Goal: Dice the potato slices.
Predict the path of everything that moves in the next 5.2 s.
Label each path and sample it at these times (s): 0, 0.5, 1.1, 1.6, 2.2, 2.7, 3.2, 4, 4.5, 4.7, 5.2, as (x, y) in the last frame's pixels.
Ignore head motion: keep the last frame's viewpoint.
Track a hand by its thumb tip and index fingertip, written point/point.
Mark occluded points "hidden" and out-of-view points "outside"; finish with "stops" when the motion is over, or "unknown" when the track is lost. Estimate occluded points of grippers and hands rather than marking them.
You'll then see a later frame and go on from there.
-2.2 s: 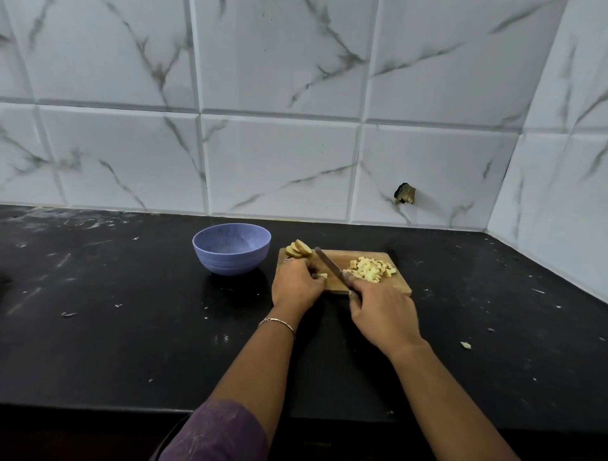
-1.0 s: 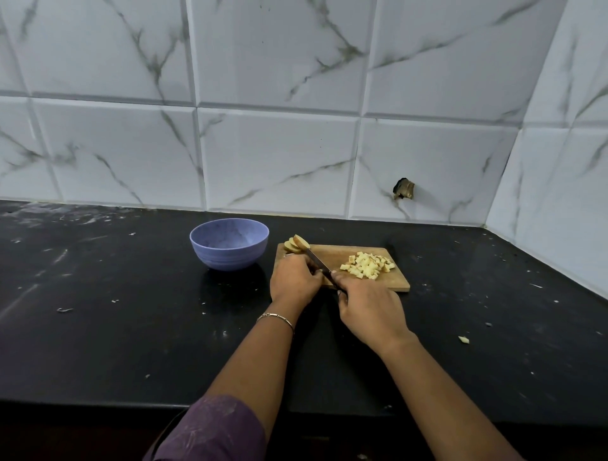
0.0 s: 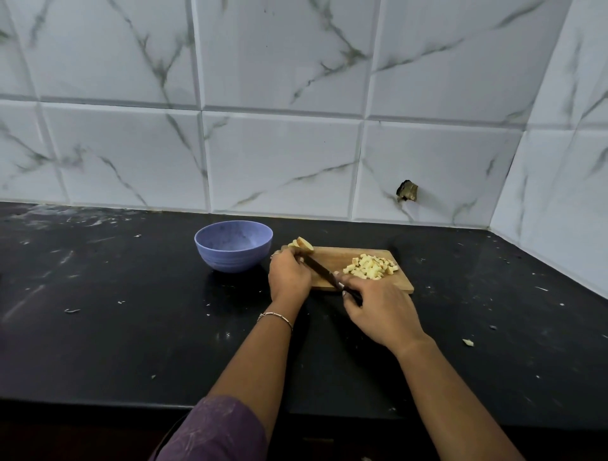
kitchen knife: (329, 277) (347, 272) (356, 257) (364, 266) (363, 250) (355, 255) (358, 249) (347, 258) (341, 268) stops
large potato slice: (305, 244) (305, 244) (305, 244) (306, 244) (307, 243) (307, 245) (320, 245) (328, 268) stops
left hand: (295, 258)/(297, 250) (304, 264)/(305, 258) (344, 274)/(340, 240) (349, 266)/(350, 243) (302, 248)/(293, 225) (309, 252)/(298, 231) (323, 254)/(319, 231) (333, 272)/(318, 259) (330, 270)/(317, 263) stops
right hand: (343, 286)/(334, 263) (358, 281)/(351, 260) (366, 268)/(362, 245) (373, 267)/(371, 247) (369, 267)/(375, 241) (364, 265)/(367, 242) (366, 262)/(373, 239) (357, 271)/(354, 247) (352, 279)/(347, 257) (350, 279)/(346, 255) (349, 283)/(338, 254)

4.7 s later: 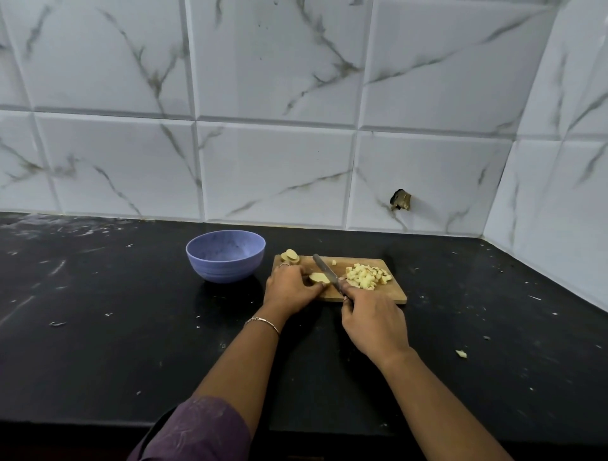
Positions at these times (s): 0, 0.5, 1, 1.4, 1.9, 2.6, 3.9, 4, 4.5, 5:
kitchen knife: (333, 278) (330, 277) (328, 275) (329, 275) (329, 276) (342, 276) (322, 275) (320, 275) (327, 278) (323, 279)
right hand: (342, 290)/(338, 265) (342, 293)/(331, 264) (344, 300)/(331, 265) (340, 298)/(331, 266) (342, 299)/(331, 265) (348, 297)/(347, 263) (336, 298)/(326, 266) (333, 300)/(323, 266) (335, 294)/(333, 266) (332, 301)/(329, 267)

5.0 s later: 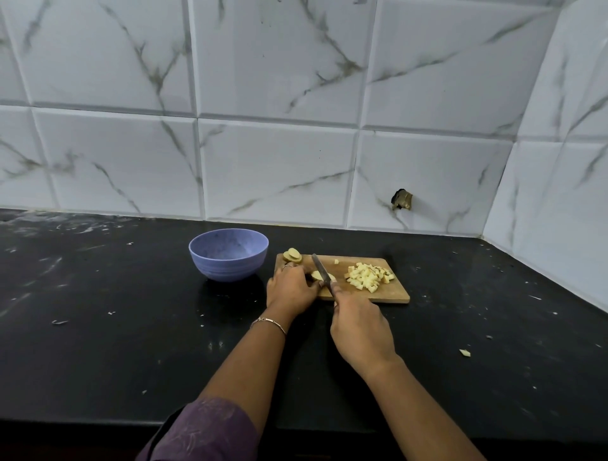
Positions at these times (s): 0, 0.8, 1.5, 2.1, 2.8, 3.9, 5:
kitchen knife: (327, 278) (321, 275) (318, 274) (326, 274) (318, 275) (316, 276) (329, 248)
left hand: (321, 279)/(311, 273) (318, 278)/(313, 276) (318, 277)/(313, 275) (315, 278)/(309, 273) (314, 278)/(309, 275) (311, 277)/(310, 278) (332, 278)/(324, 261)
right hand: (336, 300)/(333, 266) (338, 298)/(326, 265) (333, 295)/(321, 264) (333, 293)/(334, 259) (332, 304)/(325, 265) (327, 300)/(323, 266) (337, 258)/(333, 237)

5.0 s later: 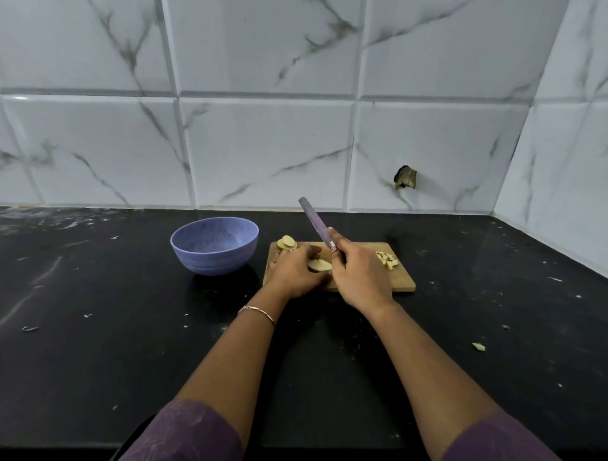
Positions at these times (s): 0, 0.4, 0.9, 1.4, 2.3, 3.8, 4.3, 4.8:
kitchen knife: (325, 235) (328, 232) (327, 234) (331, 233) (338, 250) (325, 264) (319, 262) (336, 259)
large potato slice: (320, 265) (315, 265) (288, 270) (293, 269) (323, 265) (320, 267) stops
left hand: (330, 267)/(321, 248) (322, 271)/(312, 249) (294, 276)/(287, 255) (308, 268)/(296, 250) (318, 259)/(310, 264) stops
right hand: (334, 246)/(328, 223) (339, 245)/(333, 222) (338, 249)/(331, 226) (341, 247)/(335, 226) (348, 258)/(341, 242) (334, 271)/(327, 245) (334, 279)/(322, 263) (346, 270)/(337, 242)

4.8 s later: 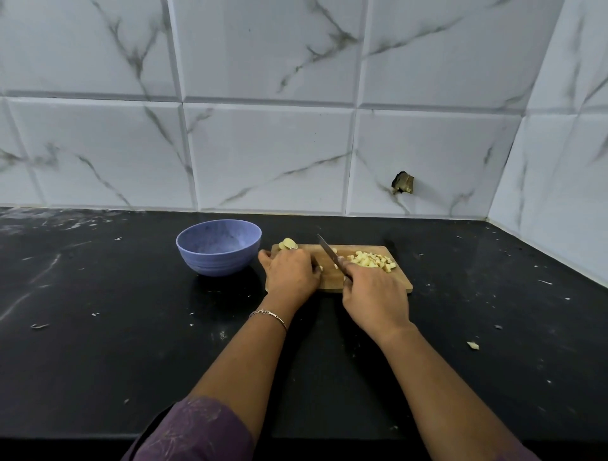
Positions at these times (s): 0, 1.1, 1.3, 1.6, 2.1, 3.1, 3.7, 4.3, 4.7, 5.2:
kitchen knife: (336, 260) (316, 263) (324, 264) (330, 258) (320, 273) (333, 265) (335, 263) (333, 264) (336, 262) (339, 263)
bunch of potato strips: hidden hidden hidden hidden hidden hidden (292, 271) (291, 271) (308, 265) (316, 267)
left hand: (316, 261)/(308, 268) (313, 263)/(306, 266) (312, 262)/(306, 263) (301, 257)/(305, 252) (288, 247)/(288, 234) (282, 261)/(286, 249) (297, 278)/(286, 253) (297, 275)/(285, 249) (313, 270)/(306, 237) (318, 264)/(313, 251)
right hand: (346, 271)/(338, 244) (331, 282)/(318, 249) (339, 279)/(325, 248) (340, 266)/(334, 241) (332, 279)/(322, 258) (347, 285)/(337, 252) (346, 281)/(337, 248) (342, 278)/(334, 247) (344, 276)/(339, 244) (349, 277)/(342, 246)

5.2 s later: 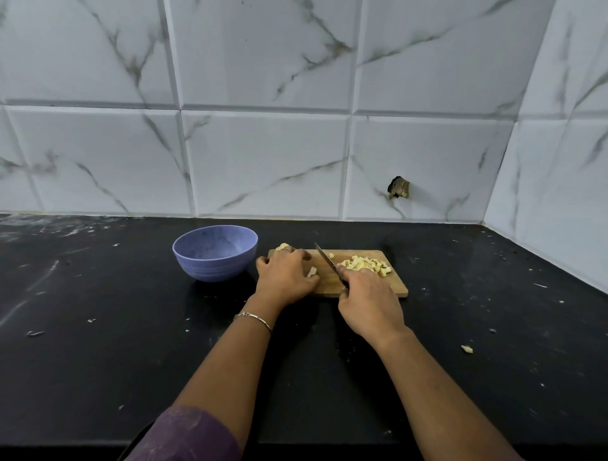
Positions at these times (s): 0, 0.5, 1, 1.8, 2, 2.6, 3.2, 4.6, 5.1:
kitchen knife: (334, 268) (327, 270) (322, 270) (317, 267) (327, 267) (323, 268) (317, 269) stops
left hand: (314, 268)/(309, 256) (305, 264)/(302, 261) (304, 264)/(303, 262) (299, 266)/(304, 262) (299, 267)/(304, 263) (302, 265)/(301, 265) stops
right hand: (344, 281)/(337, 251) (336, 283)/(331, 255) (334, 285)/(328, 259) (331, 290)/(320, 256) (342, 287)/(330, 254) (331, 280)/(325, 251) (329, 286)/(320, 258) (326, 284)/(320, 254) (326, 290)/(316, 258)

